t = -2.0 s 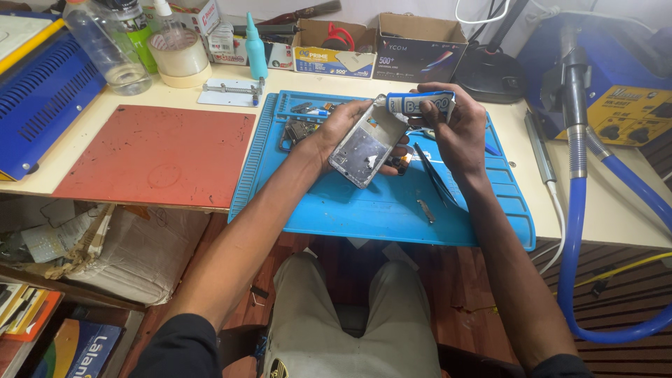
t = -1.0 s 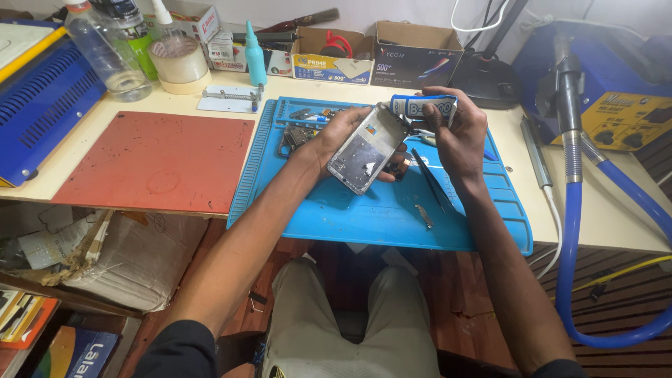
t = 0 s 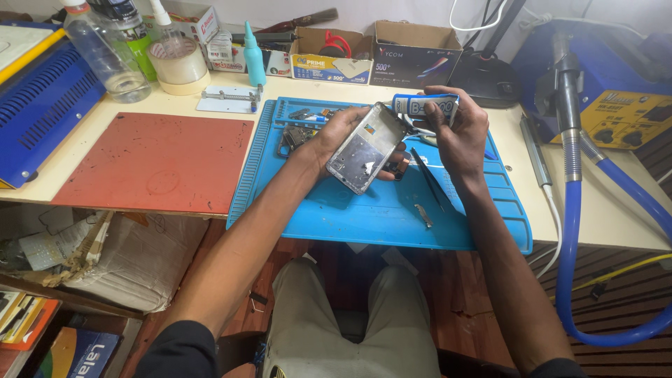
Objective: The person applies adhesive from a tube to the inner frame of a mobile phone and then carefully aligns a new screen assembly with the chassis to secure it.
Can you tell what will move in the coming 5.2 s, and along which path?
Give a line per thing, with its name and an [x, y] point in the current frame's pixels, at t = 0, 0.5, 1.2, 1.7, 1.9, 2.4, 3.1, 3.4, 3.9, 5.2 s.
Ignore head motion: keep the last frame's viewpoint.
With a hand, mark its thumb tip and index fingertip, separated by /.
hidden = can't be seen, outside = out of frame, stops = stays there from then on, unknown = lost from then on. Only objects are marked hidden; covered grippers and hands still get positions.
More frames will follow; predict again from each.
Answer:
grey phone frame: [368, 148] [370, 152] [380, 158] stops
left hand: [368, 106]/[402, 125] [370, 109]/[405, 130] [362, 107]/[400, 120] [358, 111]/[393, 116] [356, 109]/[392, 116] [355, 109]/[391, 116] [354, 109]/[389, 115] stops

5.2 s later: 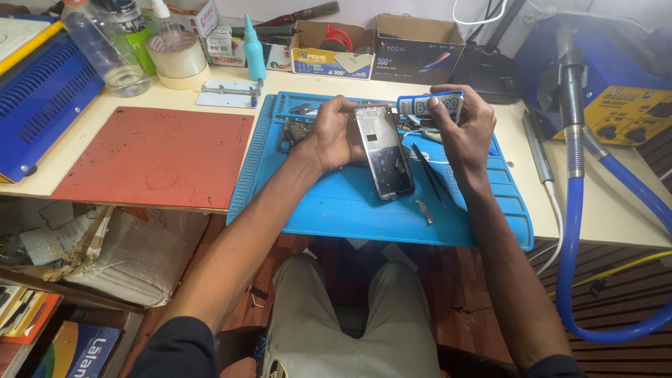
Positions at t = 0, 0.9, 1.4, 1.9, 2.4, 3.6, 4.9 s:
grey phone frame: [384, 152] [384, 152] [371, 150] [363, 150] [361, 146] [363, 151] [351, 150]
blue and white B-7000 glue tube: [428, 105] [430, 105] [434, 106] [411, 120] [397, 119] [399, 126] [425, 97]
left hand: [356, 103]/[390, 106] [354, 103]/[389, 106] [357, 97]/[397, 101] [346, 89]/[385, 99] [336, 79]/[378, 97] [340, 78]/[382, 100] [335, 64]/[375, 102]
right hand: [430, 98]/[432, 90] [432, 98]/[435, 90] [448, 101]/[443, 96] [421, 114]/[415, 115] [395, 140]/[404, 118] [392, 142]/[400, 126] [433, 95]/[409, 91]

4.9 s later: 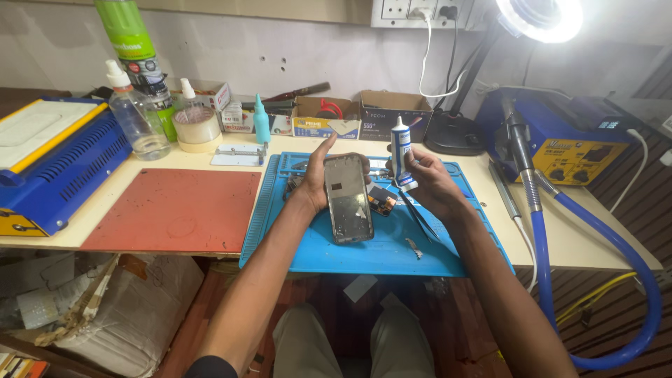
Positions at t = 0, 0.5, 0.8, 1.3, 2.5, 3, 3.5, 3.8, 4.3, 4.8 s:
grey phone frame: [348, 197] [351, 199] [360, 200] [323, 169] [327, 201] [328, 203] [329, 210] stops
blue and white B-7000 glue tube: [402, 154] [392, 134] [385, 125] [406, 128] [346, 177] [345, 181] [351, 188] stops
left hand: [332, 133]/[364, 160] [333, 133]/[368, 160] [342, 135]/[374, 161] [310, 104]/[334, 114] [354, 149]/[362, 150] [353, 155]/[364, 152] [364, 165]/[377, 162] [364, 165]/[375, 162] stops
right hand: [408, 153]/[390, 150] [391, 130]/[378, 130] [378, 120]/[378, 118] [403, 130]/[405, 120] [373, 171]/[367, 168] [384, 164]/[380, 156] [388, 165]/[385, 156] [388, 162]/[385, 154] [388, 167]/[384, 158] [381, 165]/[378, 159]

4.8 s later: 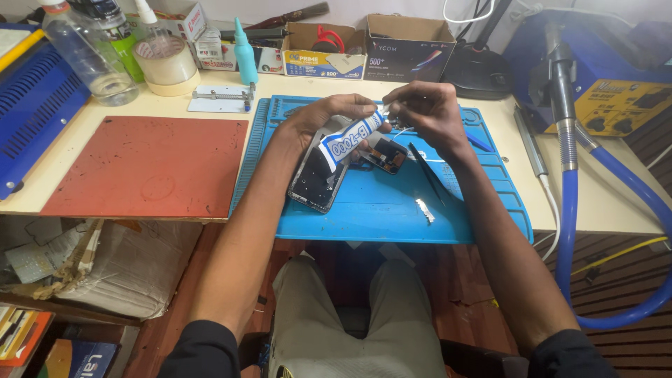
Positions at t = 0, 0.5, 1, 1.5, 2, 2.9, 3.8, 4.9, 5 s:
grey phone frame: [321, 168] [322, 168] [324, 168] [322, 167] [328, 151] [335, 129] [329, 116] [314, 105] [311, 101]
blue and white B-7000 glue tube: [350, 139] [350, 138] [352, 139] [352, 136] [385, 105] [323, 26] [301, 29] hidden hidden
left hand: [369, 108]/[381, 110] [374, 108]/[383, 112] [372, 112]/[387, 116] [374, 110]/[388, 113] [352, 76]/[369, 102] [299, 60]/[326, 77] [279, 61]/[304, 67] [265, 50]/[294, 53] [261, 43]/[293, 49]
right hand: [390, 110]/[387, 102] [391, 108]/[387, 110] [389, 111]/[390, 117] [391, 110]/[390, 118] [419, 90]/[419, 96] [356, 13]/[358, 24] [317, 22]/[323, 3] [337, 75]/[335, 70] [337, 86]/[336, 79]

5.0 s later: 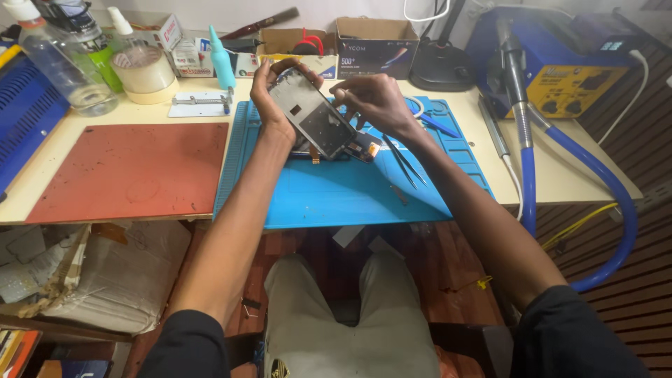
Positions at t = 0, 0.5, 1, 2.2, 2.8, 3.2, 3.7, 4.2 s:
grey phone frame: [312, 112] [356, 128] [364, 168] [316, 91] [326, 106] [326, 103] [348, 134] [348, 131]
phone screen assembly with orange flex cable: [358, 144] [358, 144] [358, 144] [358, 144] [370, 154] [390, 135] [415, 112] [417, 113]
left hand: [263, 59]/[293, 63] [286, 63]/[349, 68] [377, 108]/[393, 116] [276, 58]/[305, 44] [297, 65]/[329, 59] [293, 64]/[336, 64] [335, 87]/[367, 90] [330, 86]/[362, 87]
right hand: [336, 97]/[335, 91] [382, 122]/[373, 112] [384, 141]/[381, 135] [383, 131]/[380, 121] [374, 169]/[370, 117] [399, 130]/[391, 124] [435, 91]/[397, 91] [433, 94]/[395, 93]

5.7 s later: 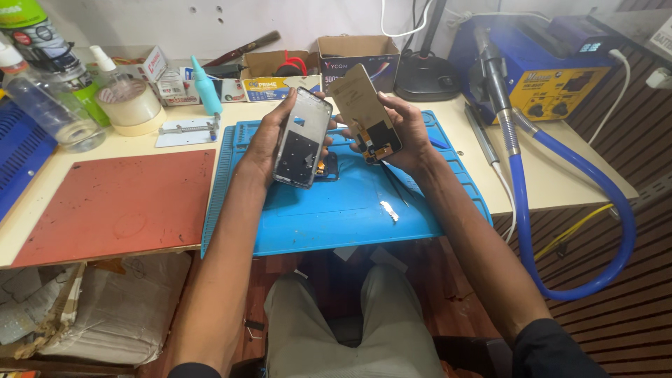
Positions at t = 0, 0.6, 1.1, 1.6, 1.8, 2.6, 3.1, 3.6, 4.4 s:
grey phone frame: [303, 138] [313, 138] [318, 136] [316, 134] [318, 136] [323, 158] [328, 133] [332, 139] [326, 138]
phone screen assembly with orange flex cable: [364, 111] [365, 113] [365, 112] [365, 111] [367, 114] [366, 116] [347, 98] [360, 97] [368, 96]
left hand: [292, 89]/[322, 95] [294, 90]/[323, 92] [296, 92]/[322, 90] [295, 91]/[319, 90] [296, 94]/[321, 89] [301, 117]/[327, 102] [299, 90]/[312, 82] [313, 97]/[319, 86] [309, 95]/[316, 90]
right hand: [385, 94]/[348, 103] [382, 96]/[352, 97] [381, 96]/[354, 100] [381, 95]/[354, 100] [382, 95]/[352, 101] [381, 103]/[350, 112] [360, 97]/[348, 84] [371, 90]/[360, 78] [380, 86]/[362, 82]

